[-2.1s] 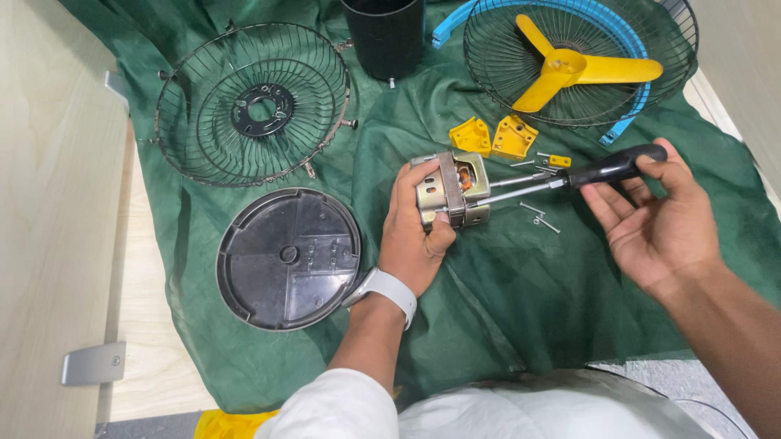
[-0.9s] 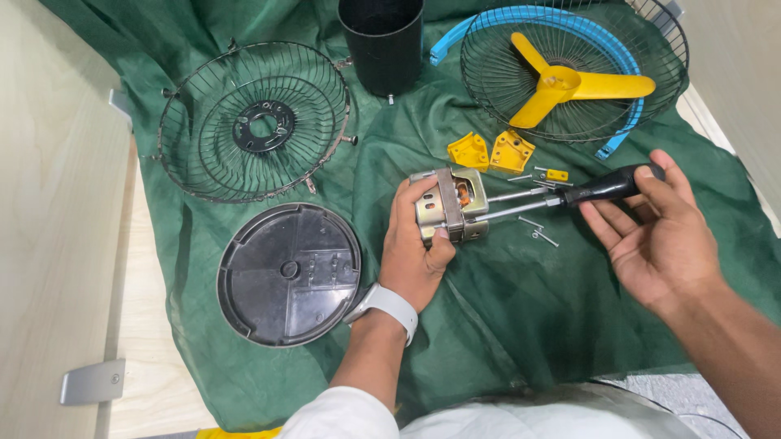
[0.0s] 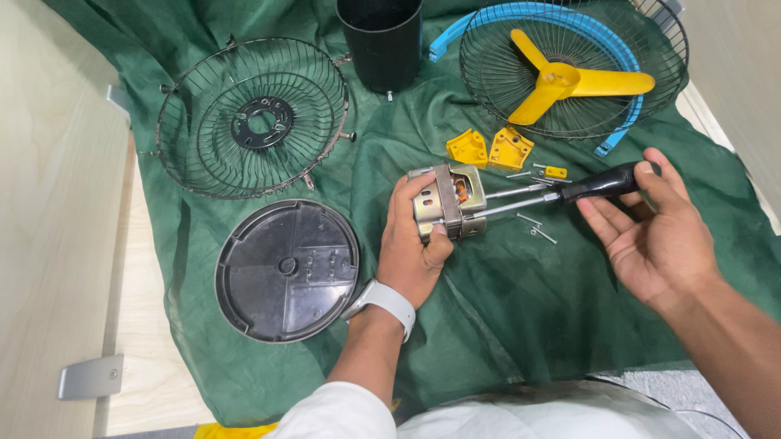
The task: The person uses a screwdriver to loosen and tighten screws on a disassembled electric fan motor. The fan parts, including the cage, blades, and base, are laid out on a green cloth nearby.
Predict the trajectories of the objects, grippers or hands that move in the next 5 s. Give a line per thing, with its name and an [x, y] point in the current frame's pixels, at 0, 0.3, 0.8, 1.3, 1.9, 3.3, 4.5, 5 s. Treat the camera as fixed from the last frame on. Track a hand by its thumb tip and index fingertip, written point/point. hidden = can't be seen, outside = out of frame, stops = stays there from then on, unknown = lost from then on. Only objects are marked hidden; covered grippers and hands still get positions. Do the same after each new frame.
right hand: [645, 169]/[648, 151] [645, 172]/[649, 152] [638, 173]/[648, 156] [642, 175]/[644, 158] [632, 173]/[650, 157] [631, 178]/[634, 158] [629, 174]/[639, 160] [634, 170]/[641, 154]

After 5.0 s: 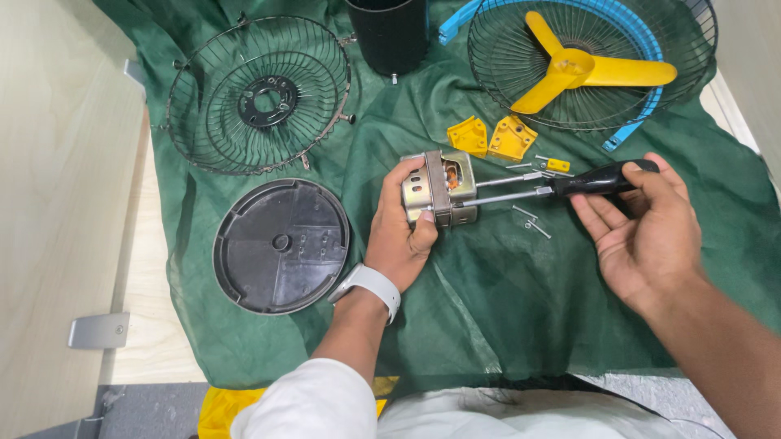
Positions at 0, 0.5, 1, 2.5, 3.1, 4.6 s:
metal fan motor: [438, 190] [440, 190] [440, 190] [437, 190] [429, 188] [421, 186]
right hand: [633, 169]/[644, 153] [631, 168]/[645, 153] [629, 165]/[643, 151] [633, 162]/[645, 136] [635, 156]/[657, 133] [644, 163]/[654, 144]

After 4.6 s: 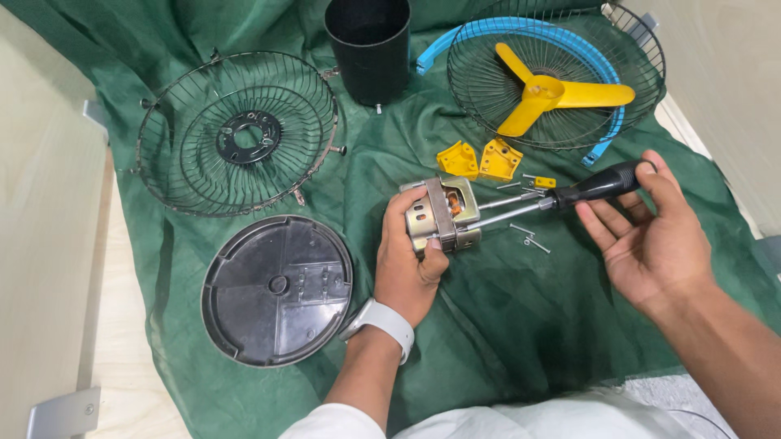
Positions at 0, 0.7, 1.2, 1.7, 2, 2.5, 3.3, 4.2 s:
right hand: [644, 176]/[647, 157] [637, 174]/[651, 145] [633, 170]/[647, 152] [638, 184]/[645, 160] [632, 173]/[648, 158] [636, 177]/[648, 162] [640, 181]/[648, 170] [638, 193]/[645, 168]

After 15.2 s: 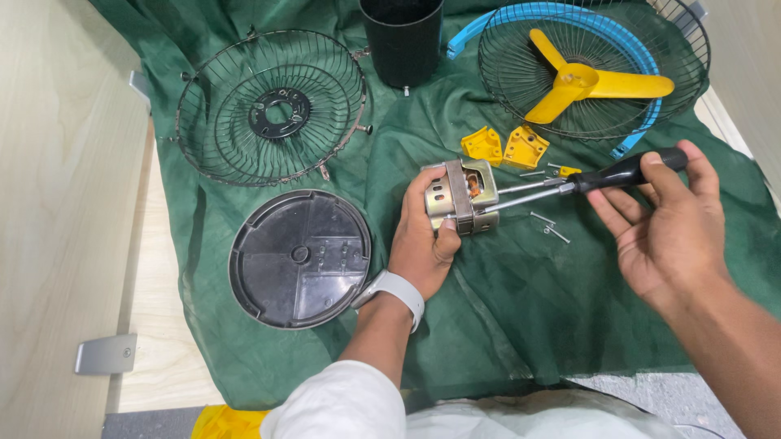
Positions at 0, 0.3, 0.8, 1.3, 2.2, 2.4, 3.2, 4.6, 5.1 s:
right hand: [649, 162]/[679, 143] [655, 165]/[679, 141] [653, 166]/[682, 147] [667, 168]/[679, 154] [659, 166]/[677, 147] [665, 174]/[682, 145] [671, 170]/[675, 148] [663, 155]/[684, 134] [667, 161]/[683, 127]

